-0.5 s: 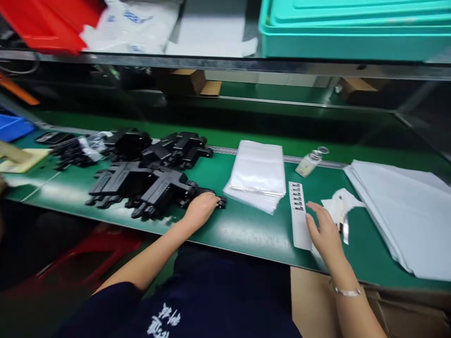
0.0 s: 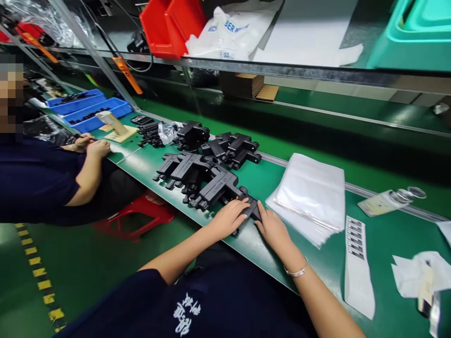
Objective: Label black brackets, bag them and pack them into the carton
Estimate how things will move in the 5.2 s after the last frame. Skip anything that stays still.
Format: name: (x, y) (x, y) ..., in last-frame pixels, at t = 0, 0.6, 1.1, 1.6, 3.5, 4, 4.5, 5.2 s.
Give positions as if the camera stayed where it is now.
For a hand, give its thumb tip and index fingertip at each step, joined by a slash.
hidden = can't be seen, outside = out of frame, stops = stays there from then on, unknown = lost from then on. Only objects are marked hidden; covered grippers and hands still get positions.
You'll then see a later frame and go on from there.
black bracket: (247, 208) (261, 219) (256, 226) (256, 226) (273, 234) (275, 238) (275, 238) (279, 245)
stack of black brackets: (215, 189) (215, 189) (217, 185) (218, 184) (222, 180) stops
left hand: (246, 215)/(252, 208) (233, 213)/(240, 211) (172, 184)/(181, 178) unknown
right hand: (258, 222)/(258, 202) (272, 225)/(275, 206) (237, 187)/(242, 177) (238, 173)/(241, 169) (310, 248)/(293, 247) unknown

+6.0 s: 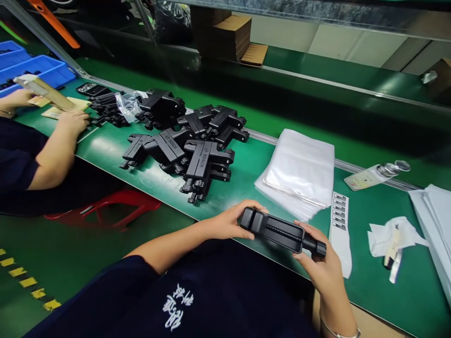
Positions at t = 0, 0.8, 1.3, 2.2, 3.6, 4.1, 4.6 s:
black bracket: (276, 232) (276, 235) (262, 229) (255, 219) (255, 219) (247, 207) (254, 214)
white wiping cloth: (393, 236) (393, 236) (393, 236) (441, 241) (425, 201) (366, 209) (309, 218)
left hand: (257, 242)/(264, 211) (248, 237)/(265, 227) (253, 226)/(253, 210) (254, 208)/(249, 201) (253, 205)/(251, 203) (250, 208)/(250, 201) (249, 204)/(249, 200)
right hand: (293, 248)/(300, 227) (288, 246)/(297, 226) (302, 237)/(294, 228) (376, 221)/(368, 215) (429, 182)/(417, 188) unknown

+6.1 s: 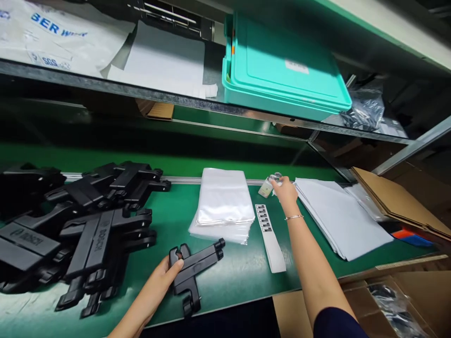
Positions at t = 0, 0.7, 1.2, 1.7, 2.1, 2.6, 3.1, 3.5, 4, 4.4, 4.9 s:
black bracket: (195, 267) (194, 267) (198, 262) (196, 260) (193, 267) (196, 265) (191, 269) (197, 264) (198, 263) (232, 257) (227, 268)
white wiping cloth: (276, 184) (273, 182) (264, 204) (251, 235) (215, 266) (221, 264) (208, 265) (224, 250) (281, 220) (294, 221) (294, 221)
left hand: (184, 258)/(186, 253) (184, 256)/(186, 252) (184, 257)/(187, 249) (184, 256)/(185, 250) (182, 258)/(183, 254) (181, 258)/(183, 255) (180, 258)/(182, 255) (179, 259)/(180, 258) (176, 260)/(181, 252) (218, 285)/(210, 242) (203, 298)/(208, 255)

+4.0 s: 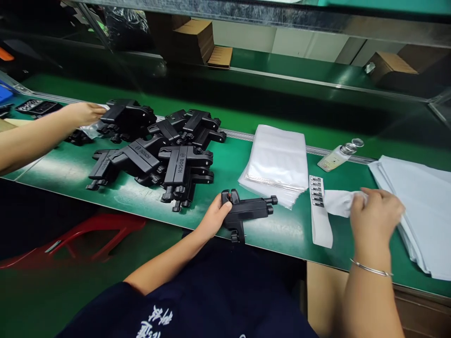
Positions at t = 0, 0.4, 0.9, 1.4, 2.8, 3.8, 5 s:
black bracket: (247, 209) (283, 216) (278, 224) (268, 225) (256, 217) (258, 217) (255, 209)
white wiping cloth: (342, 202) (363, 208) stops
left hand: (231, 200)/(234, 196) (268, 233)/(263, 196) (253, 237)/(261, 206) (252, 239)/(259, 210) (243, 218)/(238, 197) (243, 201)/(244, 195) (233, 195)/(240, 187)
right hand: (357, 193)/(357, 190) (294, 231)/(294, 206) (282, 236)/(287, 208) (280, 239)/(275, 208) (294, 221)/(287, 222) (292, 223)/(286, 222) (280, 209)/(276, 212)

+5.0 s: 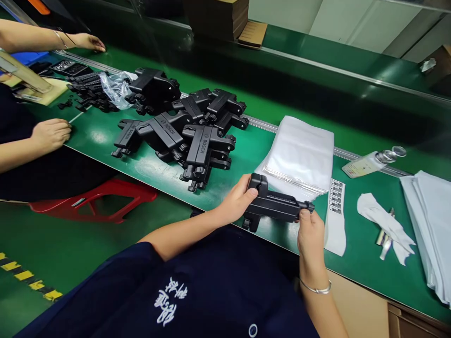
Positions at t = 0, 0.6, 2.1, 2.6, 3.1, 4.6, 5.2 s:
black bracket: (273, 204) (269, 183) (293, 219) (277, 211) (262, 211) (266, 198) (266, 198)
white strip of labels: (335, 217) (335, 217) (335, 217) (335, 217) (335, 217) (344, 224) (336, 230)
left hand: (257, 186)/(260, 178) (249, 159)/(259, 169) (268, 230)/(277, 186) (255, 189)/(265, 200) (259, 190)/(266, 201) (317, 220)/(318, 206) (345, 229)/(341, 224)
right hand: (299, 209)/(292, 210) (268, 239)/(264, 222) (318, 243)/(317, 208) (303, 220)/(297, 215) (270, 228)/(283, 217) (353, 225)/(358, 214) (349, 234)/(344, 227)

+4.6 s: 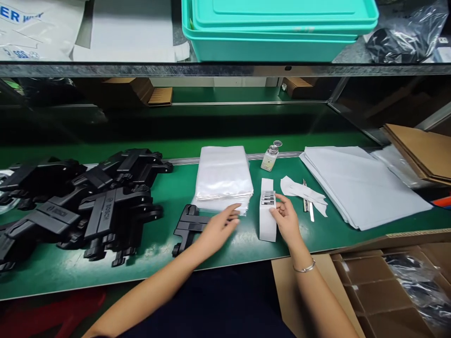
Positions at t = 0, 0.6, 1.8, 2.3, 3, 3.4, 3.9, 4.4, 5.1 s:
black bracket: (192, 225) (192, 225) (200, 231) (197, 233) (196, 232) (196, 232) (199, 231) stops
white strip of labels: (268, 210) (265, 219) (255, 218) stops
small barcode label: hidden (266, 211) (206, 231) stops
left hand: (239, 221)/(240, 207) (267, 214)/(265, 212) (193, 226)/(199, 214) (192, 228)/(198, 214) (192, 227)/(199, 214) (192, 227)/(199, 214) (194, 245)/(203, 237) (196, 246)/(201, 234) (196, 246)/(202, 233)
right hand: (271, 208)/(274, 196) (273, 216)/(271, 212) (209, 224)/(212, 230) stops

